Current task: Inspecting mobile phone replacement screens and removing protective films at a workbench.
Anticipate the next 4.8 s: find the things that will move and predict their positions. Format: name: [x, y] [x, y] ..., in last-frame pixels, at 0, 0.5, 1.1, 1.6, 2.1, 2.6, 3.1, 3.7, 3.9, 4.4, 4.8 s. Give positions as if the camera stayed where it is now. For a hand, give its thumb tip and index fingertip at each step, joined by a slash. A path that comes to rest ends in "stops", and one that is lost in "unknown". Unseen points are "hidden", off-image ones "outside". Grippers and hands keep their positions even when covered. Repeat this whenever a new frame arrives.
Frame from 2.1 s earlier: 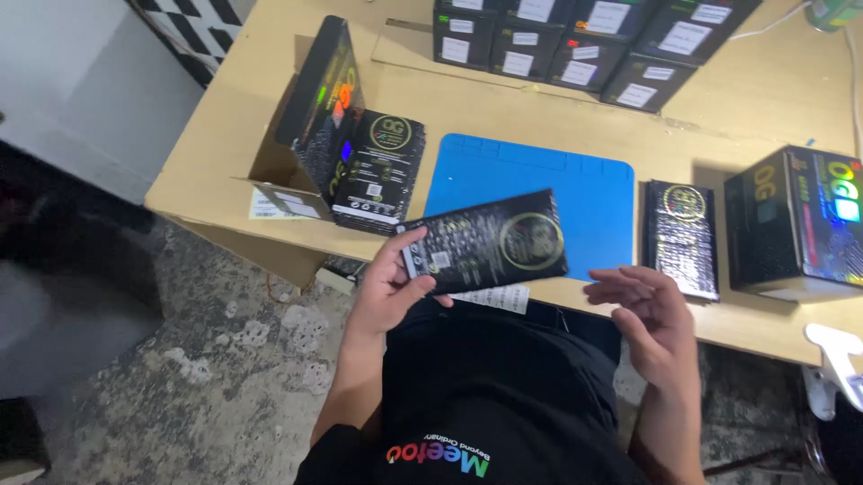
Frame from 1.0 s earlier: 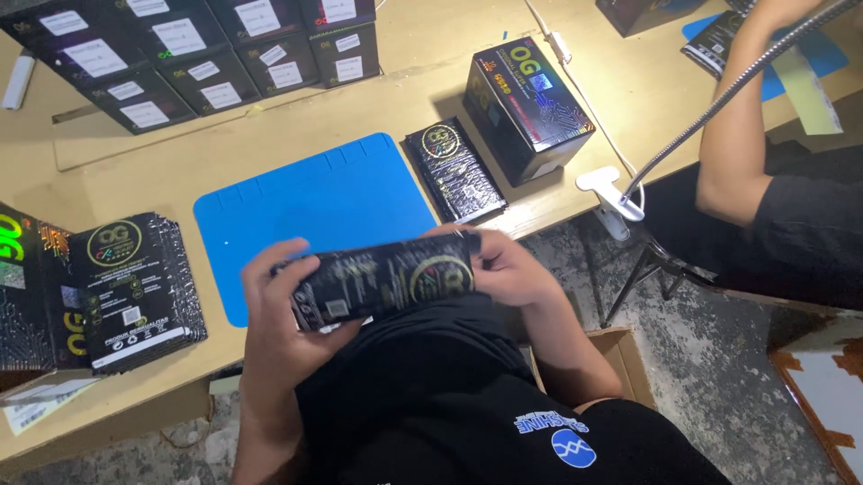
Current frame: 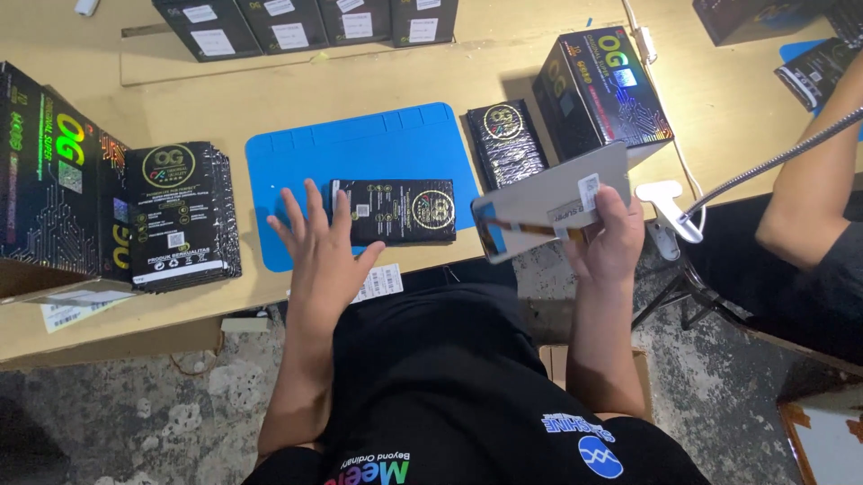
black bubble pouch with gold logo: [392, 212] [319, 209] stops
phone replacement screen with flex cable: [553, 202] [453, 208] [358, 151] [366, 162] [347, 156] [358, 157] [354, 156] [364, 154] [374, 155] [356, 150] [329, 144]
left hand: [382, 242]/[340, 195] [425, 267]/[441, 205] [396, 260]/[367, 158] [399, 277]/[359, 168] [384, 268]/[352, 157] [398, 270]/[351, 167] [403, 264]/[348, 156] [408, 265]/[351, 162] [402, 264]/[361, 162] [373, 248]/[359, 151] [351, 216]/[333, 145]
right hand: [603, 185]/[582, 186] [492, 165]/[479, 181] [476, 337]/[420, 275] [468, 323]/[412, 263] [450, 298]/[409, 244] [442, 298]/[421, 246] [455, 297]/[422, 246] [450, 298]/[412, 253] [451, 300]/[409, 261] [426, 307]/[382, 279] [417, 347]/[384, 315]

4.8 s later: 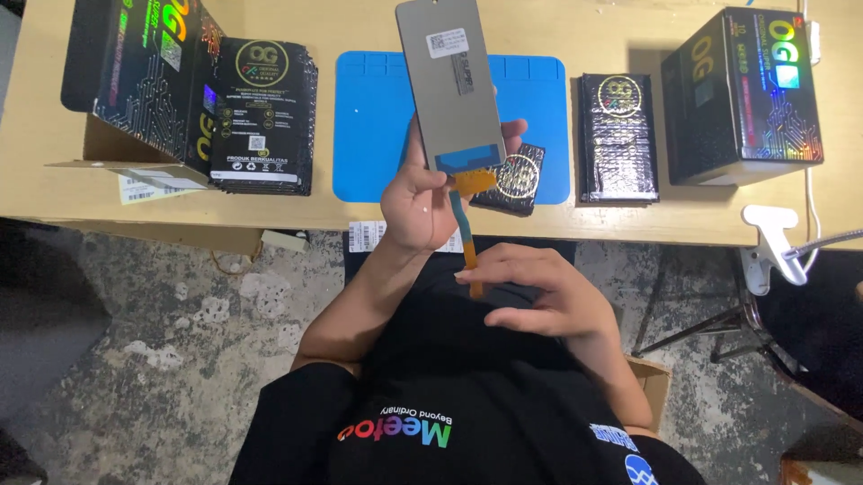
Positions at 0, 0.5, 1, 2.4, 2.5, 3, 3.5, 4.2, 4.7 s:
phone replacement screen with flex cable: [452, 84] [480, 107] [522, 134] [497, 138] [497, 138] [499, 139] [497, 138] [490, 128] [495, 127]
left hand: [447, 168]/[451, 85] [474, 192]/[477, 111] [504, 247]/[511, 149] [498, 197]/[495, 134] [498, 200]/[494, 139] [493, 200]/[494, 144] [486, 199]/[490, 145] [500, 204]/[485, 144] [508, 208]/[485, 146]
right hand: [487, 322]/[460, 280] [501, 281]/[494, 255] [513, 261]/[513, 230] [476, 207]/[540, 143] [473, 214]/[541, 138] [499, 221]/[549, 149] [511, 218]/[545, 150] [478, 219]/[540, 141] [481, 229]/[558, 139]

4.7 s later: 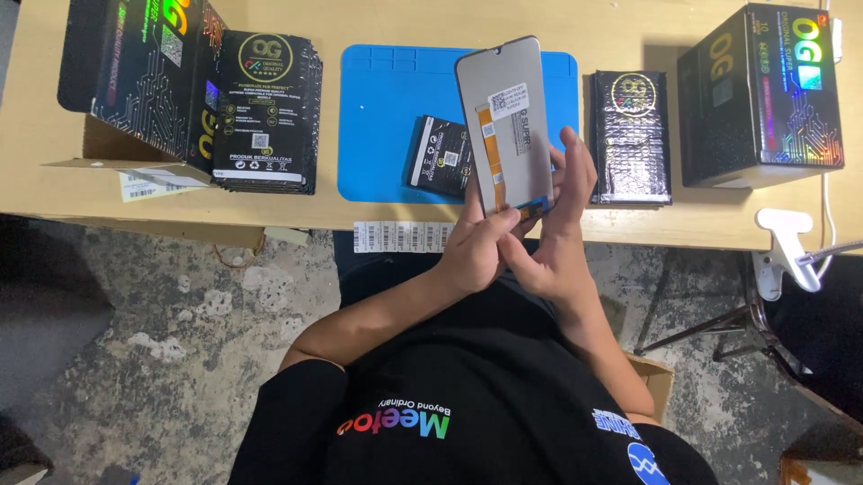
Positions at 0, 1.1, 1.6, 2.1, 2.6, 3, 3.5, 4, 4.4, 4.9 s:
phone replacement screen with flex cable: [506, 128] [559, 141] [566, 180] [575, 197] [579, 200] [577, 209] [577, 216] [576, 202] [519, 135] [496, 131]
clear printed protective film: hidden [559, 141] [566, 180] [575, 197] [579, 200] [577, 209] [577, 216] [576, 202] [506, 179] [543, 224]
left hand: [517, 210]/[494, 146] [529, 204]/[537, 156] [500, 240]/[509, 232] [515, 253]/[527, 236] [515, 255]/[534, 231] [513, 275]/[542, 224] [525, 277]/[543, 243] [532, 268]/[543, 223] [507, 224]/[495, 183] [482, 219]/[472, 178]
right hand: [490, 234]/[573, 142] [536, 201]/[538, 171] [603, 188]/[601, 173] [659, 171]/[667, 167] [677, 180]/[673, 176] [617, 211]/[636, 142] [635, 181]/[644, 162] [663, 162]/[665, 164] [521, 221]/[518, 211] [638, 223]/[632, 223]

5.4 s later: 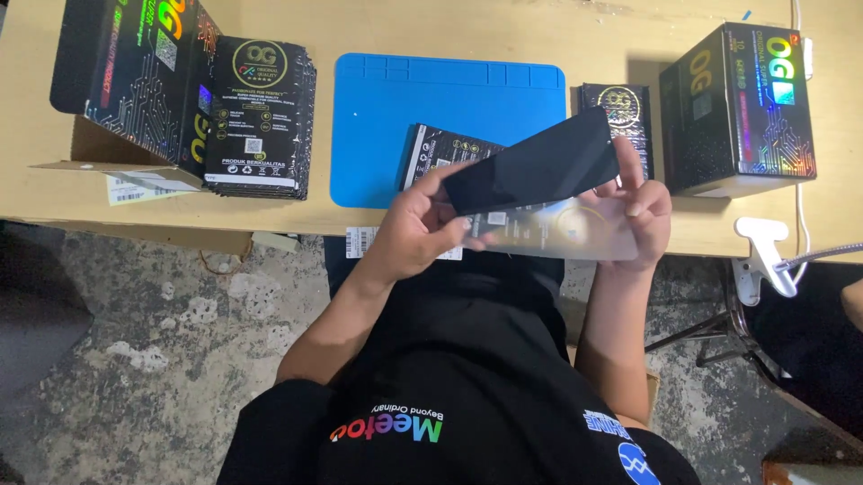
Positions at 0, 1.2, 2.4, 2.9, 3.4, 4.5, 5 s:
clear printed protective film: [546, 228] [534, 231] [541, 163] [523, 209] [524, 235] [535, 212] [524, 175]
left hand: [471, 230]/[478, 174] [435, 183]/[441, 141] [455, 197]/[456, 161] [447, 193]/[443, 153] [436, 202]/[435, 155] [442, 193]/[443, 146] [446, 195]/[459, 149]
right hand: [633, 212]/[631, 219] [621, 252]/[618, 252] [621, 188]/[630, 178] [594, 244]/[595, 239] [608, 245]/[604, 242] [623, 229]/[614, 223] [626, 197]/[629, 183]

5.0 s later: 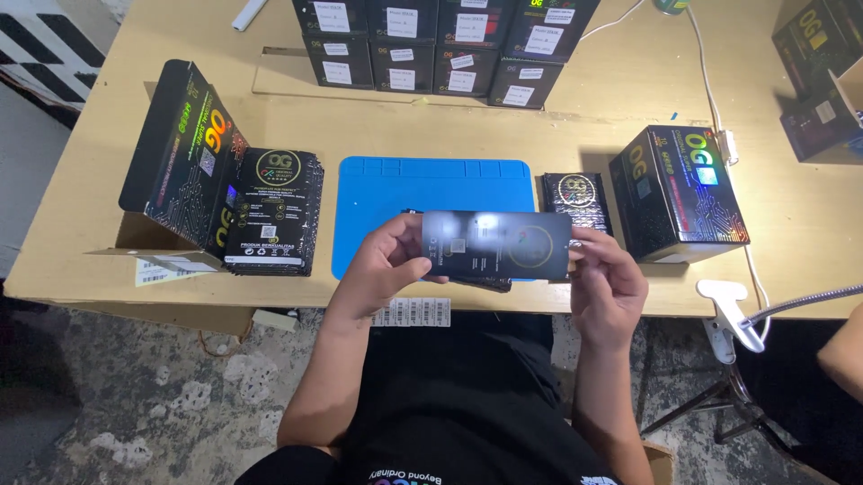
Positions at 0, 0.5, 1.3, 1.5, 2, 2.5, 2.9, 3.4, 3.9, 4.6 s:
phone replacement screen with flex cable: [496, 247] [489, 264] [495, 278] [496, 277] [493, 277] [496, 278] [493, 281] [489, 268] [481, 270] [473, 271]
clear printed protective film: [496, 247] [489, 264] [495, 261] [497, 254] [495, 254] [499, 259] [505, 265] [503, 273] [491, 276] [487, 276]
left hand: [430, 265]/[440, 227] [424, 273]/[450, 229] [432, 248]/[449, 247] [432, 246]/[453, 249] [433, 243]/[451, 248] [430, 256]/[445, 249] [433, 264]/[448, 255] [438, 253]/[453, 242] [424, 250]/[440, 246] [417, 256]/[404, 277]
right hand: [587, 262]/[585, 250] [561, 285]/[563, 286] [575, 259]/[570, 258] [578, 251]/[574, 249] [577, 256]/[574, 251] [578, 259]/[575, 256] [582, 262]/[579, 265] [565, 294]/[568, 302] [554, 303]/[559, 312] [563, 290]/[563, 301]

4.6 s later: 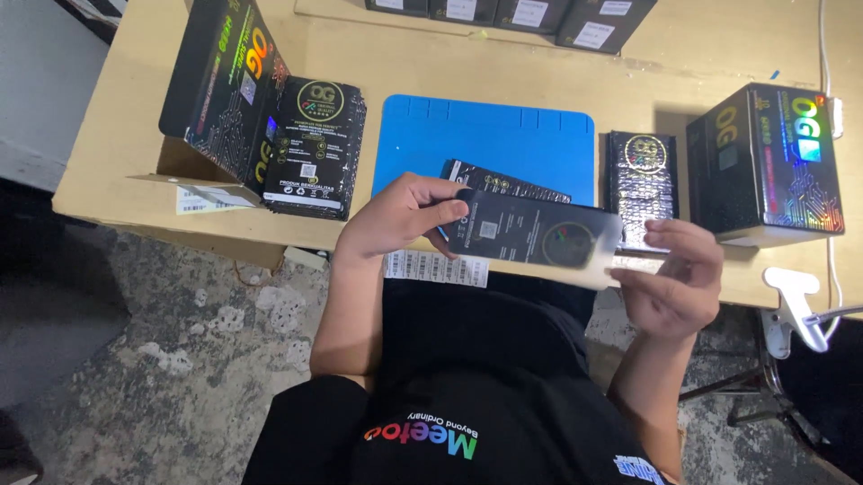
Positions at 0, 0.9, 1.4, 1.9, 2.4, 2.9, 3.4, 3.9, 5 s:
phone replacement screen with flex cable: [526, 230] [572, 194] [579, 175] [566, 167] [585, 188] [597, 198] [580, 181] [583, 185] [591, 188]
clear printed protective film: [539, 237] [583, 188] [579, 175] [566, 167] [585, 188] [597, 198] [580, 181] [583, 185] [591, 188]
left hand: [467, 208]/[449, 230] [523, 238]/[527, 207] [525, 232]/[524, 203] [534, 235]/[521, 210] [549, 251]/[536, 224] [555, 258]/[543, 232] [551, 247]/[537, 220] [551, 248]/[537, 223] [540, 233]/[546, 218]
right hand: [619, 261]/[619, 273] [523, 310]/[519, 225] [683, 247]/[710, 181] [543, 246]/[551, 201] [581, 229]/[578, 207] [613, 209]/[591, 205] [584, 221]/[569, 202] [598, 208]/[571, 199] [577, 233]/[575, 207]

